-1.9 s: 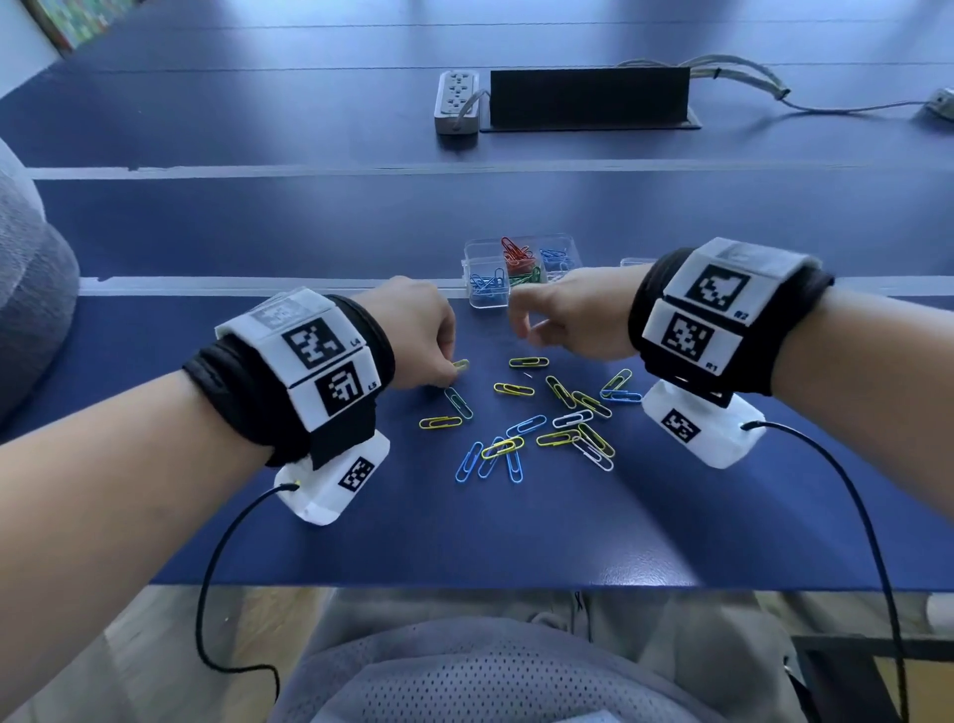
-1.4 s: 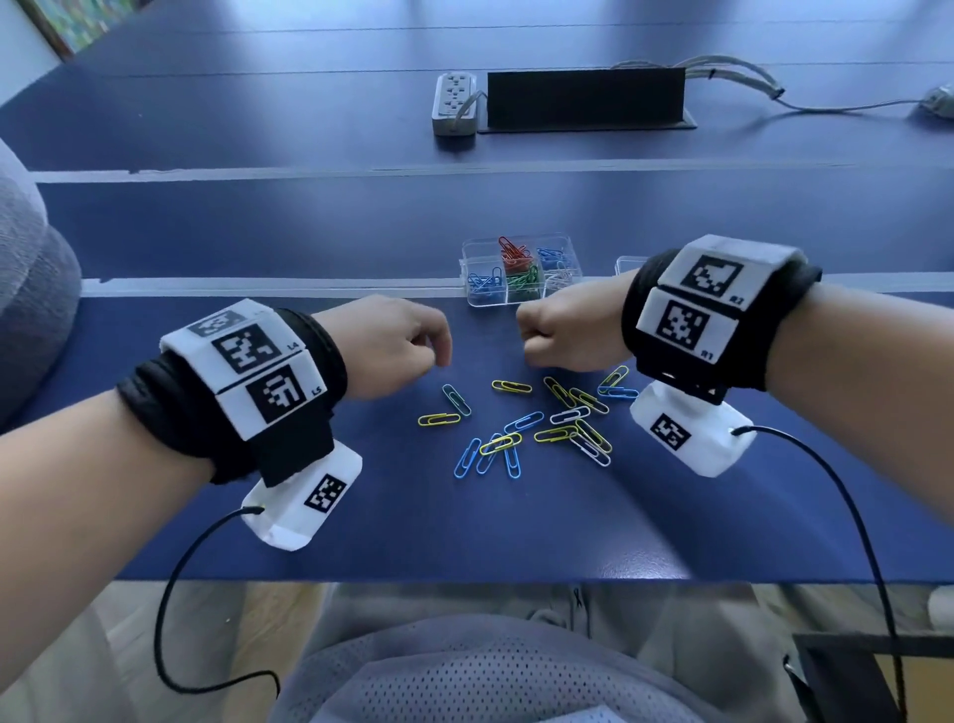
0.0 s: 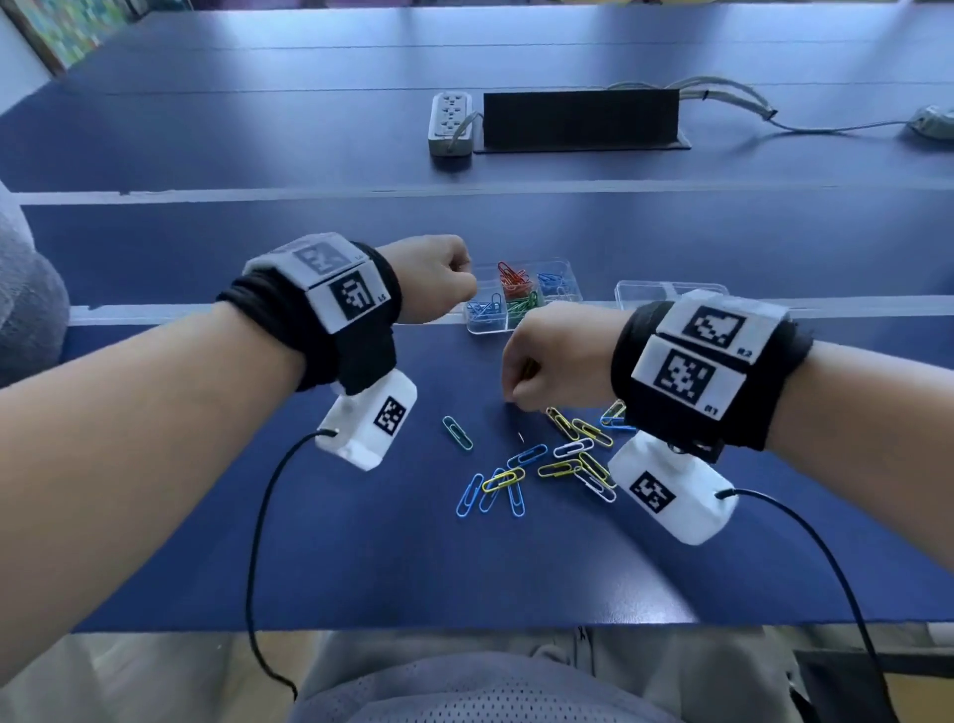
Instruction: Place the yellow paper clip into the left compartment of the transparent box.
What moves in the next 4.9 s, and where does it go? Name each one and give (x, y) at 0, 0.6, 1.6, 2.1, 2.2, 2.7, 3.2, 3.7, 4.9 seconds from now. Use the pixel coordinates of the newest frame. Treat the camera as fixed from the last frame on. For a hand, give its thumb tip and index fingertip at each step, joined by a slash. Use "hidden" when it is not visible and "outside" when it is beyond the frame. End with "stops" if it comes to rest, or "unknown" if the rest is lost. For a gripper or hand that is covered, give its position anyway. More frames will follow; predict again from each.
left hand: (467, 285)/(469, 290) (472, 269)/(496, 266) (445, 266)/(477, 230) (483, 277)/(500, 272) (481, 279)/(496, 275) (456, 338)/(458, 273) (447, 356)/(464, 258) (488, 342)/(491, 310) (557, 420)/(547, 417)
right hand: (514, 386)/(514, 400) (534, 263)/(526, 258) (474, 225)/(466, 245) (523, 292)/(508, 308) (495, 339)/(501, 357) (462, 404)/(448, 399) (535, 280)/(508, 288) (621, 394)/(587, 398) (572, 418)/(594, 428)

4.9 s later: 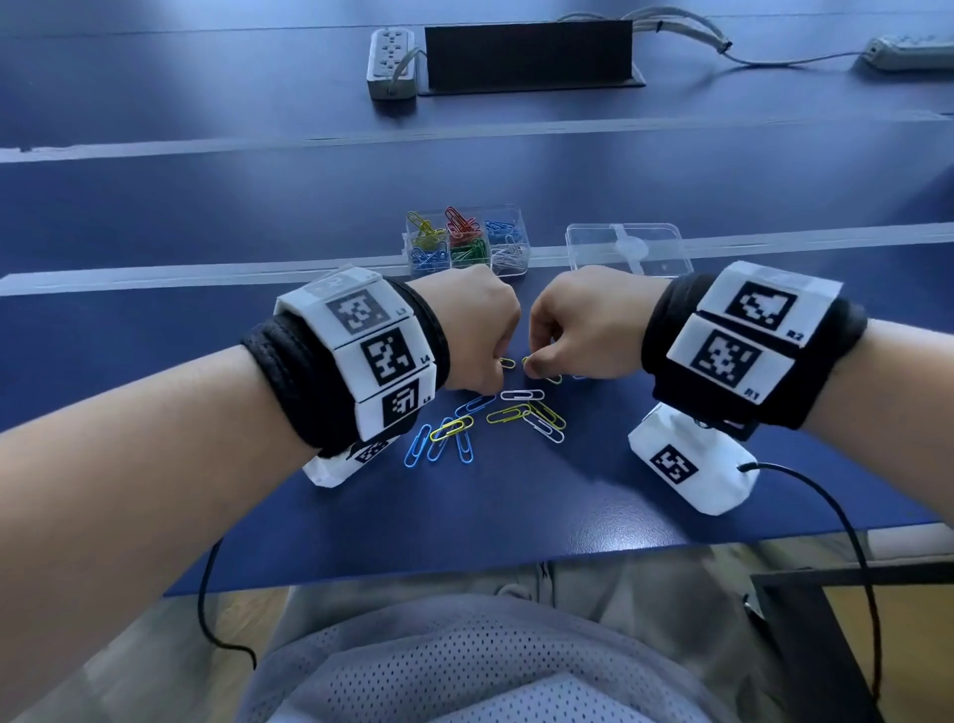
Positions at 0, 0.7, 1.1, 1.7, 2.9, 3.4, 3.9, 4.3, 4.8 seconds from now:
yellow paper clip: (547, 414) (538, 408) (539, 379) hidden hidden hidden hidden hidden hidden
yellow paper clip: (450, 428) (450, 428) (454, 416) (460, 356) hidden hidden hidden hidden hidden
left hand: (505, 367)/(497, 366) (445, 343)/(450, 368) (459, 414)/(447, 416) (476, 377)/(503, 375) (515, 348)/(493, 341) (363, 192)/(391, 204) (395, 179)/(430, 190) (418, 205)/(456, 182) (421, 206)/(458, 191)
right hand: (520, 364)/(542, 373) (535, 404)/(555, 411) (536, 381)/(555, 384) (538, 378)/(561, 380) (540, 290)/(517, 305) (410, 193)/(417, 185) (444, 171)/(431, 189) (491, 183)/(467, 196) (493, 193)/(470, 206)

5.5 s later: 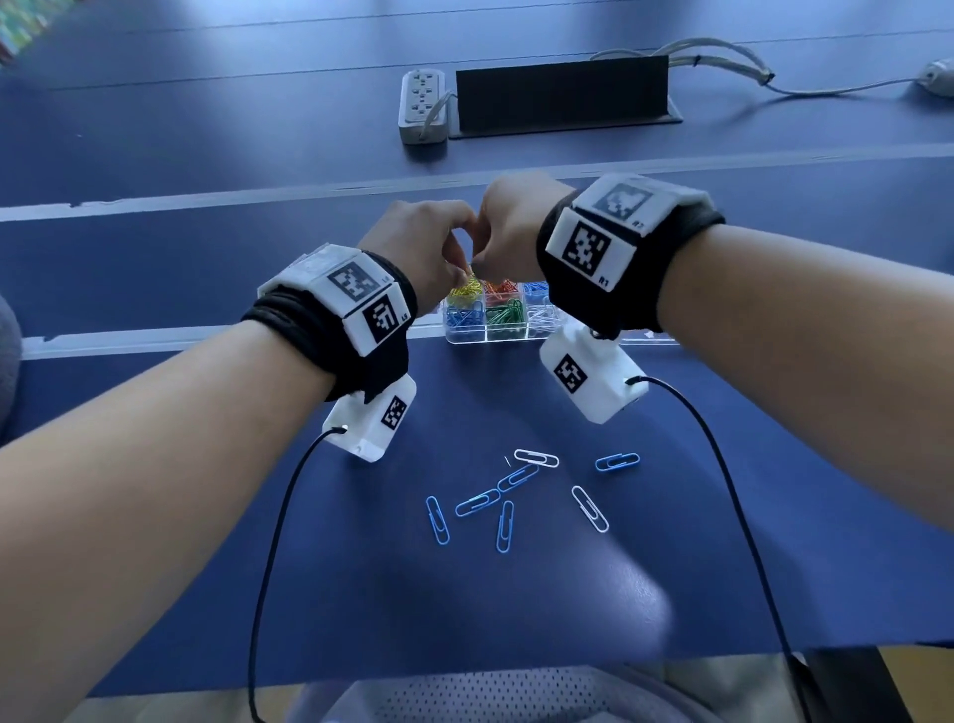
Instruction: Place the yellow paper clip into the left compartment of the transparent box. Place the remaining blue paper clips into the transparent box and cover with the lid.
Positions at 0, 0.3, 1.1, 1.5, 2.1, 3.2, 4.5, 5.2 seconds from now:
left hand: (450, 272)/(482, 245) (430, 264)/(471, 228) (462, 286)/(473, 250) (489, 453)/(485, 454) (498, 500)/(488, 492) (417, 452)/(411, 496) (458, 291)/(482, 298) (469, 306)/(490, 307)
right hand: (489, 259)/(492, 260) (480, 263)/(478, 259) (495, 268)/(468, 277) (593, 452)/(565, 448) (538, 452)/(502, 470) (523, 475)/(496, 478) (534, 260)/(522, 260) (533, 264)/(516, 275)

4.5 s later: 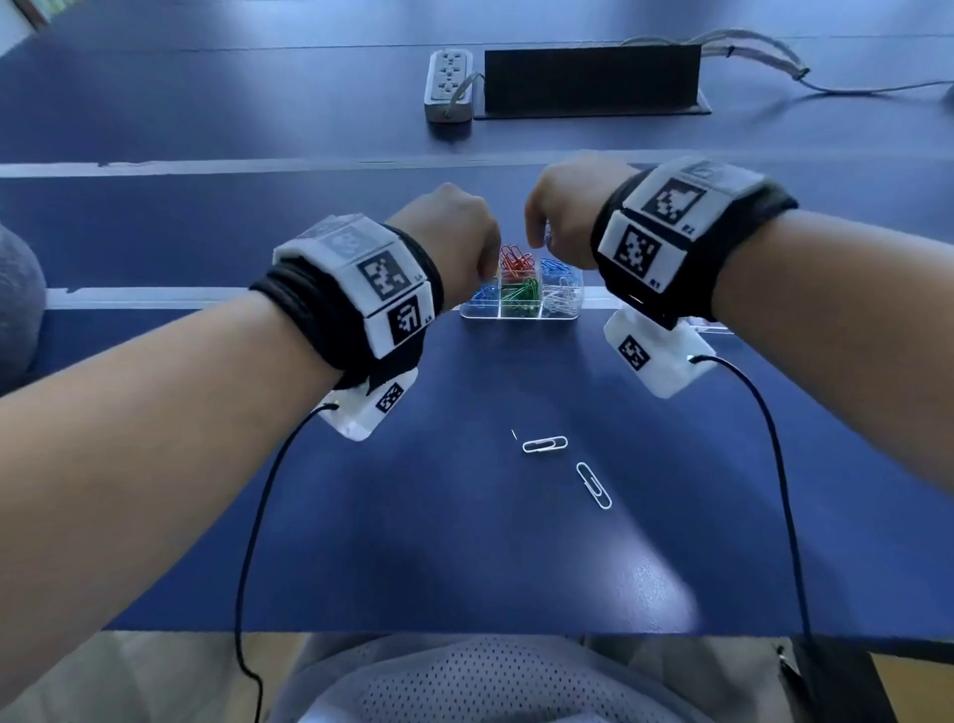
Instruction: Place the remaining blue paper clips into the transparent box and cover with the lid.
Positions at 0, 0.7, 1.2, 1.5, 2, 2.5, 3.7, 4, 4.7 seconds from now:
transparent plastic lid: (701, 321) (701, 321) (701, 321) (701, 321) (701, 321) (701, 321) (567, 247) (510, 262) (508, 264)
left hand: (475, 264)/(498, 273) (485, 280)/(506, 283) (479, 296)/(494, 286) (490, 311)/(508, 277) (471, 312)/(456, 248) (467, 348)/(449, 235) (480, 314)/(468, 247) (479, 317)/(468, 257) (475, 315)/(462, 255)
right hand: (553, 238)/(540, 239) (551, 241)/(533, 253) (522, 431)/(521, 422) (545, 417)/(530, 415) (577, 496)/(605, 487) (583, 371)/(552, 373) (553, 290)/(538, 215) (497, 302)/(483, 234) (492, 300)/(481, 236)

